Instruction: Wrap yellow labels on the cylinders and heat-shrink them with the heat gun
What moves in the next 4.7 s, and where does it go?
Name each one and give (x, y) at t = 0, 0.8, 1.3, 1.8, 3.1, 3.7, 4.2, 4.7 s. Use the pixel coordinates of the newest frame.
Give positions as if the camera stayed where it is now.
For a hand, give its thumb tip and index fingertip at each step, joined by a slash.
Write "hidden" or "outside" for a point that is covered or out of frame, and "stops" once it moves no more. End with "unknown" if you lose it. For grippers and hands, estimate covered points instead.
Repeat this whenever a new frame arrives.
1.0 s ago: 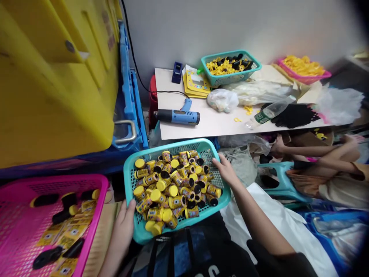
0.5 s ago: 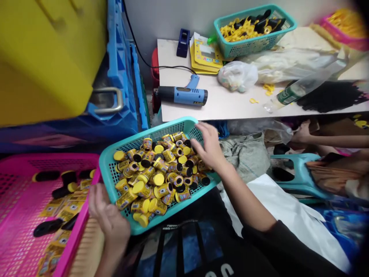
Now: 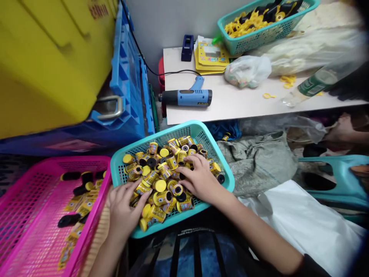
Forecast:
teal basket of yellow-labeled cylinders: (170, 177) (162, 181) (238, 170) (320, 242) (301, 236) stops
small yellow-labeled cylinder: hidden hidden hidden hidden (211, 175) (247, 186) (236, 193) (238, 196)
right hand: (180, 181)/(178, 170) (214, 161)/(213, 156) (291, 183)/(282, 180) outside (202, 182)/(209, 163) (247, 186)/(242, 184) (231, 200)/(234, 186) (255, 185)/(246, 182)

